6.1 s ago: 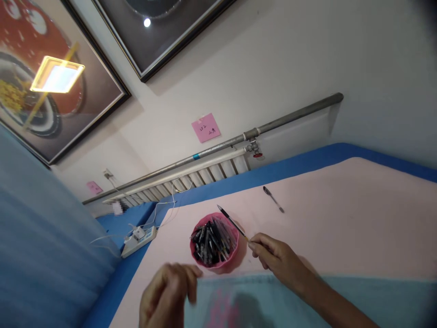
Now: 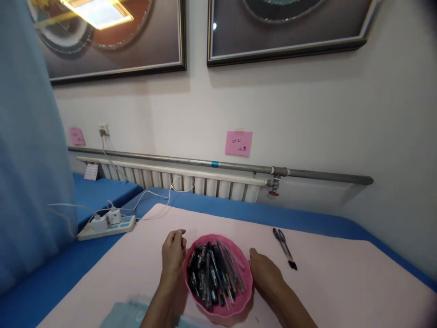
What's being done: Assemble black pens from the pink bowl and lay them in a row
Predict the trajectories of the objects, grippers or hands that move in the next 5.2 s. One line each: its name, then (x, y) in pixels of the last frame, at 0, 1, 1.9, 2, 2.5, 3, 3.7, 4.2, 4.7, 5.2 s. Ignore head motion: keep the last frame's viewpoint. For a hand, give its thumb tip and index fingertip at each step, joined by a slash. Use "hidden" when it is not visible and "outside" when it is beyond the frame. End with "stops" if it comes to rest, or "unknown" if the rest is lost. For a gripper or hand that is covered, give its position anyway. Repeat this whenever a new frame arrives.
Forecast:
black pen with clear barrel: hidden hidden (209, 254) (209, 254) (222, 266) (214, 263) (216, 258) (214, 259) (217, 267) (199, 249)
thin black ink refill: hidden hidden hidden hidden hidden (254, 232) (243, 235) (243, 234) (224, 255) hidden
left hand: (184, 229)/(186, 233) (215, 259)/(214, 261) (208, 243)/(207, 247) (208, 242)/(207, 246) (226, 259)/(226, 262) (220, 255)/(221, 258) (218, 254)/(223, 259) (217, 253)/(221, 259) (220, 254)/(221, 254) (202, 241)/(203, 243)
right hand: (251, 259)/(249, 263) (237, 253)/(234, 260) (237, 253)/(234, 260) (237, 252)/(234, 259) (229, 241)/(227, 247) (267, 220)/(268, 225) (258, 221)/(258, 226) (258, 221)/(256, 225) (231, 238)/(232, 247) (231, 238)/(228, 244)

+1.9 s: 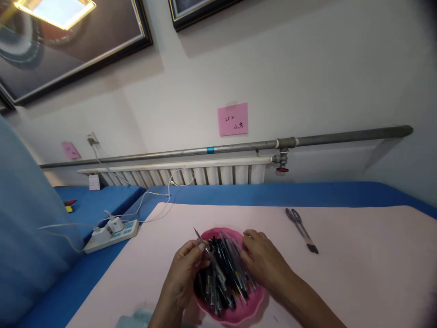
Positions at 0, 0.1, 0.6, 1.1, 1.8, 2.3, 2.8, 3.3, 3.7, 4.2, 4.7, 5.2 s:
black pen with clear barrel: (210, 255) (210, 255) (225, 269) (216, 266) (217, 260) (215, 261) (219, 270) (198, 251) (173, 244) (179, 244) (206, 256) (216, 264)
thin black ink refill: hidden hidden hidden (260, 223) (246, 229) (246, 229) (226, 255) hidden hidden hidden hidden hidden
left hand: (207, 243)/(208, 246) (206, 243)/(208, 245) (228, 261)/(230, 261) (221, 256)/(225, 258) (219, 256)/(226, 260) (218, 254)/(224, 260) (222, 255)/(226, 252) (201, 241)/(204, 242) (171, 232)/(173, 228) (178, 232)/(182, 230) (207, 243)/(217, 251) (217, 249)/(226, 261)
right hand: (245, 246)/(243, 253) (245, 245)/(242, 252) (229, 239)/(229, 246) (273, 207)/(276, 212) (262, 211)/(263, 216) (263, 210)/(261, 215) (232, 234)/(235, 244) (233, 234)/(231, 240) (219, 260)/(216, 268) (200, 293)/(190, 286) (229, 228)/(227, 240) (231, 229)/(233, 241)

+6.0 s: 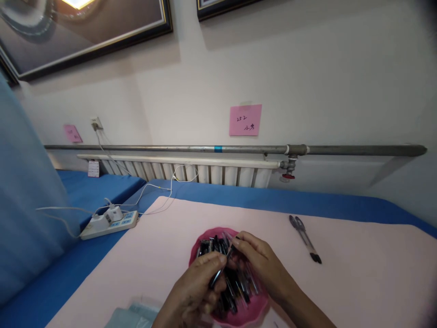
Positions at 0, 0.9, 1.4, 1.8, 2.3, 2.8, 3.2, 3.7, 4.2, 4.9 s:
black pen with clear barrel: (221, 268) (217, 267) (216, 261) (189, 241) (177, 241) (180, 241) (181, 241) (187, 244) (200, 241) (206, 244)
left hand: (225, 250)/(228, 265) (222, 247)/(223, 257) (218, 241)/(221, 248) (190, 230)/(195, 228) (178, 228)/(181, 227) (181, 229)/(185, 228) (181, 230)/(185, 229) (185, 233)/(187, 229) (198, 233)/(197, 234) (207, 239)/(208, 239)
right hand: (233, 238)/(234, 251) (222, 249)/(221, 254) (225, 247)/(225, 258) (245, 234)/(242, 239) (226, 267)/(216, 273) (212, 287)/(199, 288) (216, 277)/(204, 276) (205, 278)/(198, 280) (223, 247)/(222, 246) (226, 245)/(224, 239)

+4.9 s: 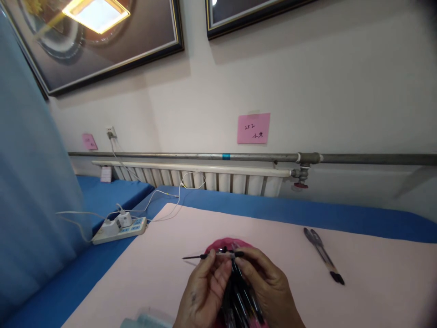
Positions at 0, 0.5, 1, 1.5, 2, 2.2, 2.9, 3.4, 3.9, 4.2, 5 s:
black pen with clear barrel: (216, 255) (214, 254) (211, 252) (210, 253) (211, 256) (210, 256) (210, 256) (220, 250) (190, 243) stops
thin black ink refill: (193, 257) (186, 247) (176, 240) (174, 234) (178, 232) (180, 229) (197, 221) hidden hidden hidden hidden
left hand: (216, 250)/(218, 250) (216, 247)/(215, 250) (213, 244)/(208, 248) (213, 245)/(209, 248) (215, 246)/(210, 251) (214, 245)/(210, 252) (213, 245)/(214, 239) (221, 251)/(226, 237) (190, 235)/(194, 227) stops
right hand: (237, 258)/(235, 251) (237, 263)/(234, 255) (238, 266)/(233, 260) (234, 264)/(230, 271) (233, 274)/(230, 275) (232, 275)/(230, 281) (232, 267)/(234, 275) (257, 244)/(250, 242) (255, 250)/(247, 253) (239, 287)/(221, 285) (245, 313)/(219, 291)

